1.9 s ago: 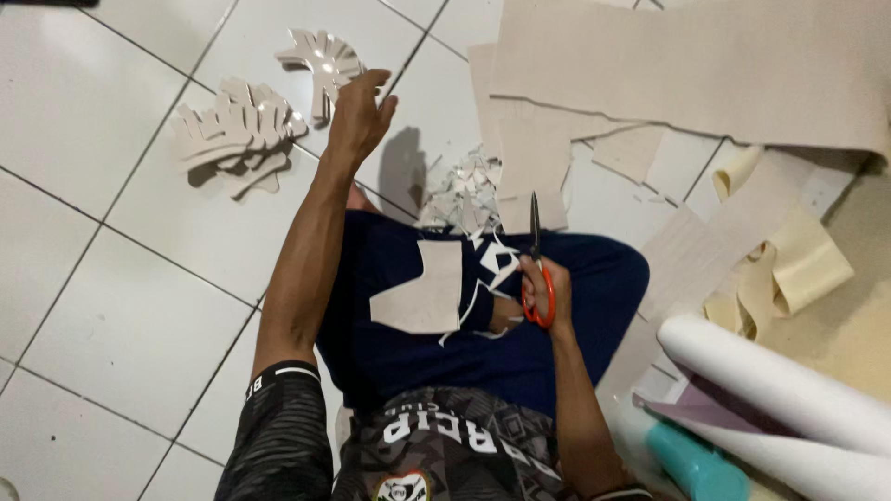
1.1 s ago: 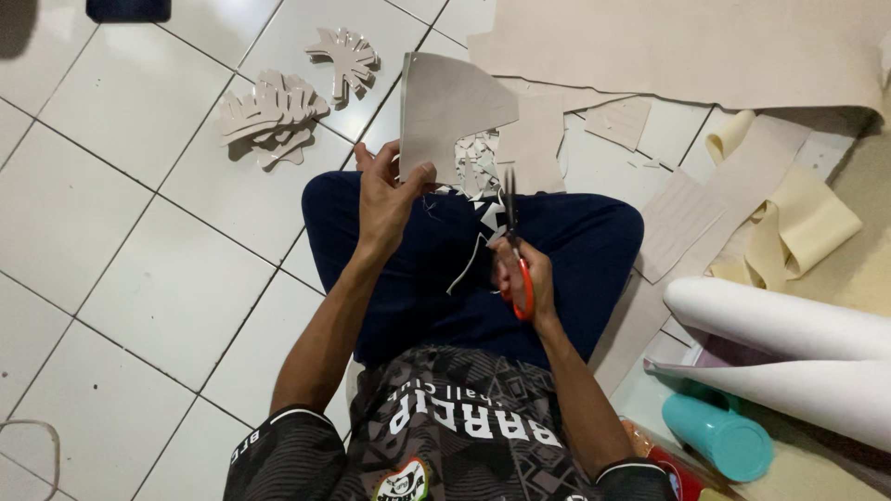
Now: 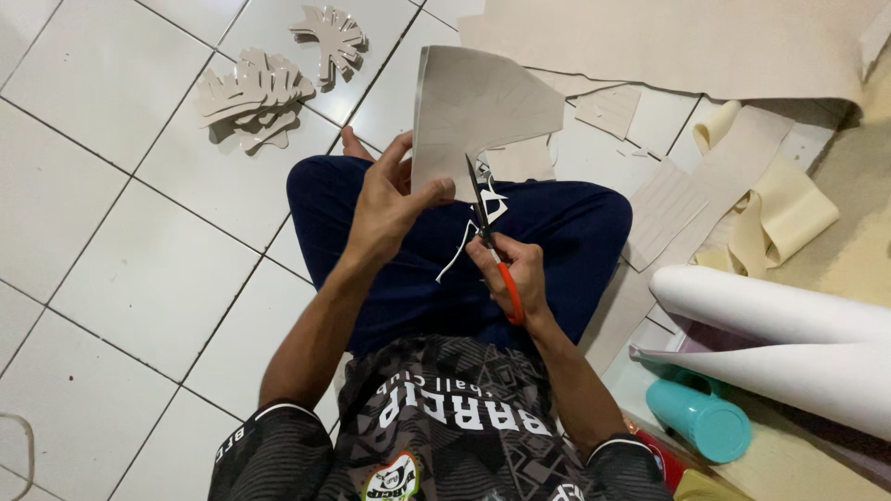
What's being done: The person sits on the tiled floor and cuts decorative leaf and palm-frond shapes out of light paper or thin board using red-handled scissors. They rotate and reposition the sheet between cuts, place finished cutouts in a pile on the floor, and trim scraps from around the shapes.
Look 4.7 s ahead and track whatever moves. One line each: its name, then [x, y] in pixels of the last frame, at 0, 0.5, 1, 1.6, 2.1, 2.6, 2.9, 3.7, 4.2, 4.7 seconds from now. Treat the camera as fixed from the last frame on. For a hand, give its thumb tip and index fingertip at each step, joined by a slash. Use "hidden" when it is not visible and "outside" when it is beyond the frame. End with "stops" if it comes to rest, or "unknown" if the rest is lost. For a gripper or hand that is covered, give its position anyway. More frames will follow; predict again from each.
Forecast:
red-handled scissors: [489, 239] [499, 235] [499, 238] [499, 245] [502, 241] [502, 242] [497, 240] [507, 232] [494, 223] [501, 225]
beige sheet cut into a frond shape: [476, 114] [491, 144] [472, 149] [459, 155] [459, 178] [468, 195] [462, 204] [390, 69] [414, 136] [431, 143]
left hand: [449, 174]/[437, 135] [461, 181]/[456, 146] [457, 179]/[450, 143] [464, 197]/[451, 173] [457, 186]/[448, 152] [466, 203]/[456, 161] [464, 180]/[443, 109] [397, 128]/[388, 127] [463, 168]/[451, 166] [470, 185]/[465, 180]
right hand: [472, 245]/[470, 253] [482, 243]/[465, 239] [487, 246]/[469, 253] [485, 243]/[471, 258] [491, 252]/[482, 265] [488, 251]/[482, 269] [480, 258]/[478, 268] [491, 233]/[484, 240] [479, 224]/[465, 216] [486, 227]/[474, 227]

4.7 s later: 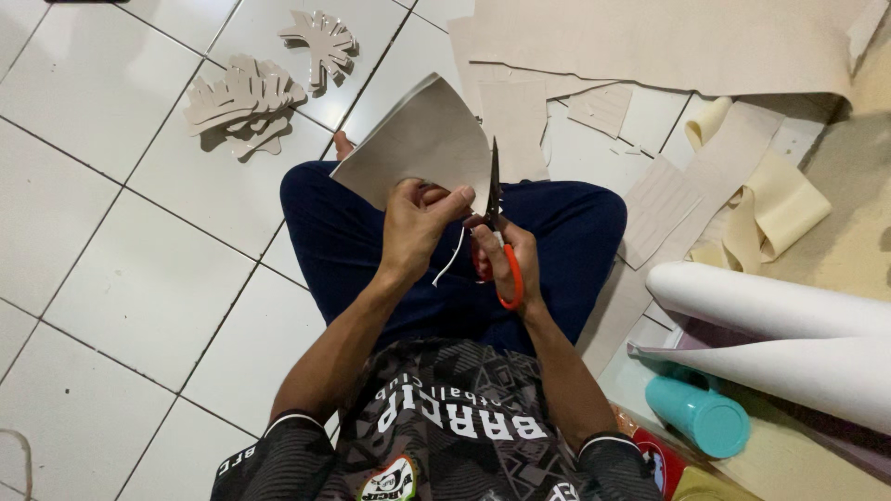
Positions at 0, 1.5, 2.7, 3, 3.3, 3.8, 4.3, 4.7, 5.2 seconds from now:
red-handled scissors: [497, 227] [474, 242] [487, 247] [495, 246] [493, 231] [500, 226] [543, 205] [545, 203] [477, 239]
beige sheet cut into a frond shape: [425, 146] [433, 124] [465, 163] [459, 161] [445, 184] [467, 203] [455, 213] [479, 146] [453, 107]
left hand: [465, 187]/[460, 182] [450, 193]/[428, 130] [458, 151]/[452, 80] [443, 155]/[435, 125] [424, 176]/[414, 155] [448, 209]/[433, 198] [441, 207]/[433, 182] [481, 208]/[471, 190] [447, 171]/[430, 135]
right hand: [482, 229]/[469, 229] [459, 248]/[454, 253] [474, 255]/[460, 253] [483, 252]/[465, 257] [489, 245]/[468, 251] [504, 251]/[470, 248] [539, 207]/[508, 211] [499, 198]/[511, 184] [467, 247]/[458, 238]

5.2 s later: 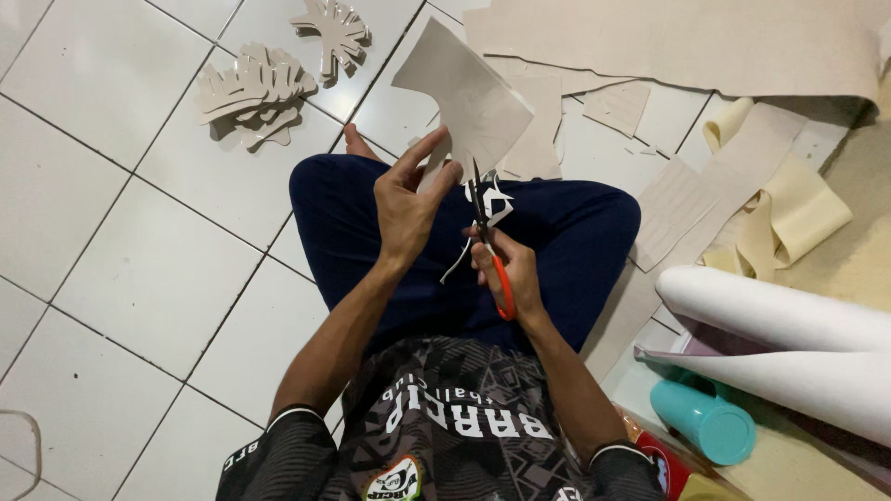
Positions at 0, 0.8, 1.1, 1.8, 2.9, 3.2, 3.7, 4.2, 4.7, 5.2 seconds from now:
red-handled scissors: [486, 237] [492, 237] [497, 234] [502, 233] [514, 220] [516, 219] [558, 209] [489, 239] stops
beige sheet cut into a frond shape: [466, 102] [480, 114] [485, 146] [465, 163] [486, 185] [489, 187] [493, 157] [447, 99] [463, 110] [459, 118]
left hand: [458, 168]/[441, 130] [468, 180]/[439, 129] [467, 183]/[456, 153] [465, 196]/[455, 177] [462, 207]/[456, 203] [462, 211]/[457, 206] [468, 193]/[431, 156] [435, 145]/[428, 109] [444, 168]/[435, 132] [441, 155]/[432, 136]
right hand: [475, 245]/[467, 235] [475, 241]/[472, 253] [479, 238]/[467, 234] [490, 243]/[475, 254] [502, 228]/[488, 238] [504, 226]/[491, 244] [510, 204]/[518, 191] [478, 251]/[473, 245] [474, 241]/[468, 240] [473, 248]/[472, 255]

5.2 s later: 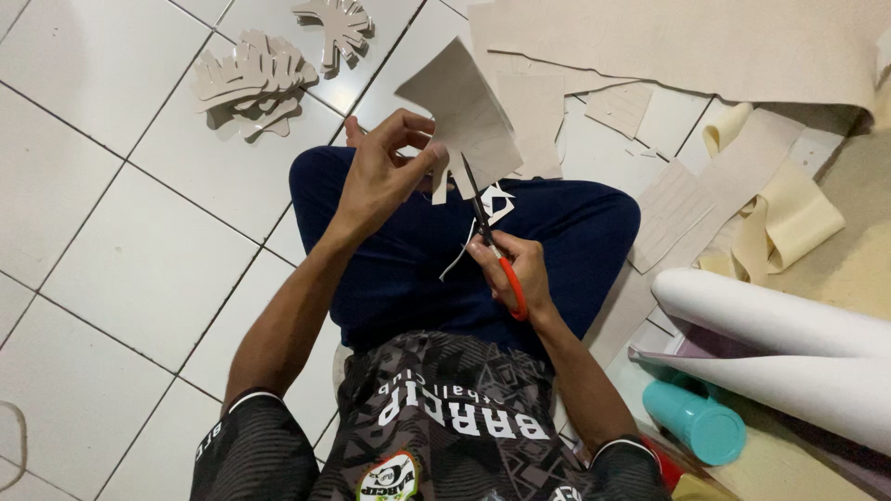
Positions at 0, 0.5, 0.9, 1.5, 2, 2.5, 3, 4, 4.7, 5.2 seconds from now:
red-handled scissors: [487, 237] [497, 240] [500, 231] [507, 222] [502, 218] [507, 226] [485, 224] [551, 202] [523, 222] [525, 229]
beige sheet cut into a frond shape: [462, 114] [480, 158] [465, 160] [467, 169] [475, 175] [427, 172] [419, 158] [512, 123] [543, 112] [555, 119]
left hand: [443, 151]/[434, 132] [459, 185]/[451, 171] [464, 198]/[451, 189] [440, 182]/[422, 176] [452, 202]/[435, 204] [400, 170]/[399, 160] [443, 181]/[440, 192] [496, 172]/[489, 140] [518, 166]/[511, 130] [522, 156]/[496, 83]
right hand: [472, 245]/[470, 252] [484, 245]/[467, 248] [490, 241]/[469, 245] [508, 229]/[477, 238] [488, 226]/[477, 235] [493, 232]/[489, 235] [471, 225]/[460, 226] [522, 202]/[528, 191] [513, 225]/[500, 218] [510, 232]/[505, 235]

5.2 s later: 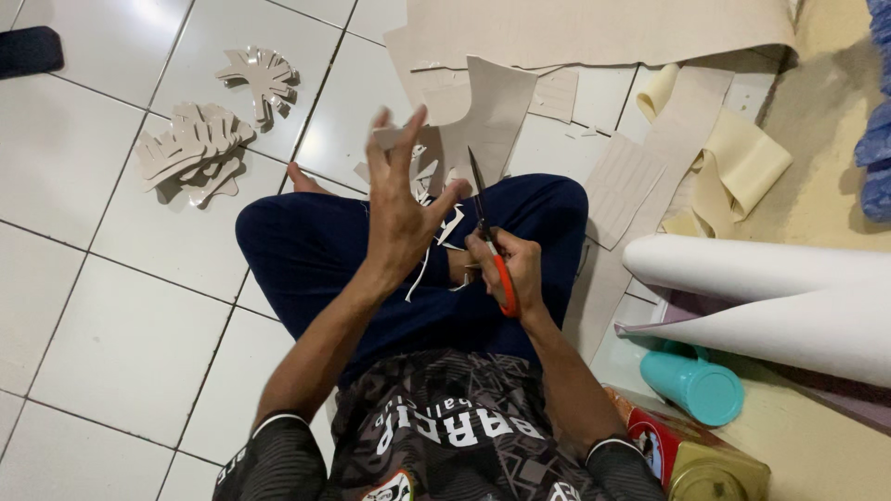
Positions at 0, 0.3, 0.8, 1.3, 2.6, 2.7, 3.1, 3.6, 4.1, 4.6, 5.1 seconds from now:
red-handled scissors: [486, 232] [483, 235] [491, 238] [490, 225] [482, 234] [484, 234] [509, 212] [480, 207] [462, 231] [462, 230] [464, 238]
beige sheet cut into a frond shape: [476, 125] [471, 134] [479, 160] [449, 165] [409, 186] [409, 187] [451, 212] [425, 125] [429, 133] [431, 136] [428, 145]
left hand: [456, 166]/[410, 104] [441, 140]/[455, 111] [449, 175]/[463, 148] [446, 173]/[434, 170] [428, 192]/[423, 192] [432, 193]/[425, 190] [449, 232]/[431, 183] [423, 172]/[404, 140] [427, 182]/[410, 147] [429, 184]/[412, 149] [409, 162]/[318, 104]
right hand: [471, 239]/[469, 242] [468, 244]/[462, 245] [476, 245]/[457, 244] [482, 241]/[477, 260] [470, 247]/[470, 246] [473, 247]/[470, 247] [472, 228]/[476, 212] [459, 220]/[473, 198] [450, 241]/[439, 235] [448, 242]/[441, 237] [448, 247]/[448, 253]

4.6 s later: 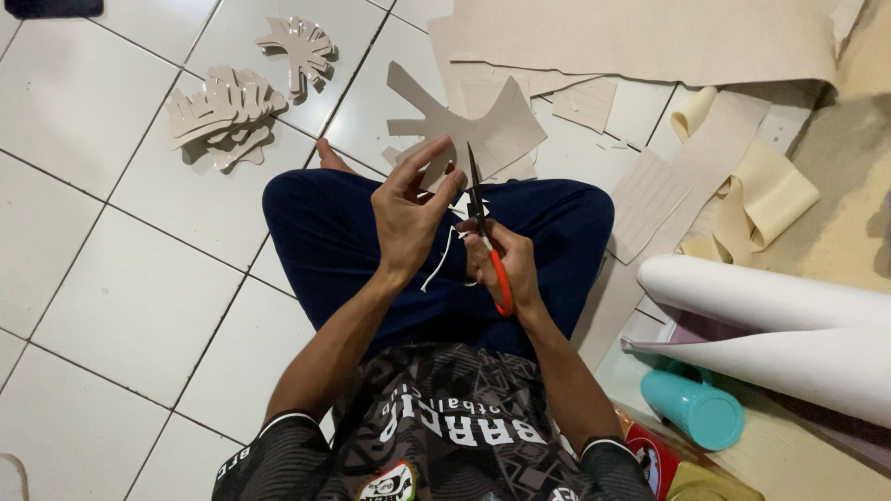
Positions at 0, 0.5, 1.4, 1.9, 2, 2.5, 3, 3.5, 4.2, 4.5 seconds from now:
red-handled scissors: [483, 227] [483, 235] [493, 228] [497, 227] [498, 230] [500, 229] [542, 209] [530, 204] [476, 236] [480, 238]
beige sheet cut into a frond shape: [466, 128] [463, 137] [468, 175] [466, 181] [466, 184] [478, 191] [463, 208] [462, 166] [443, 144] [446, 147]
left hand: [458, 176]/[445, 139] [441, 152]/[360, 81] [439, 193]/[435, 177] [462, 180]/[453, 158] [460, 183]/[454, 165] [467, 189]/[461, 178] [456, 202]/[447, 168] [468, 214]/[454, 183] [449, 183]/[434, 147] [452, 184]/[437, 147]
right hand: [470, 236]/[460, 231] [467, 242]/[466, 248] [487, 242]/[468, 246] [487, 242]/[475, 260] [490, 240]/[479, 258] [492, 228]/[486, 253] [522, 208]/[511, 205] [488, 201]/[489, 188] [467, 244]/[456, 238] [469, 245]/[461, 246]

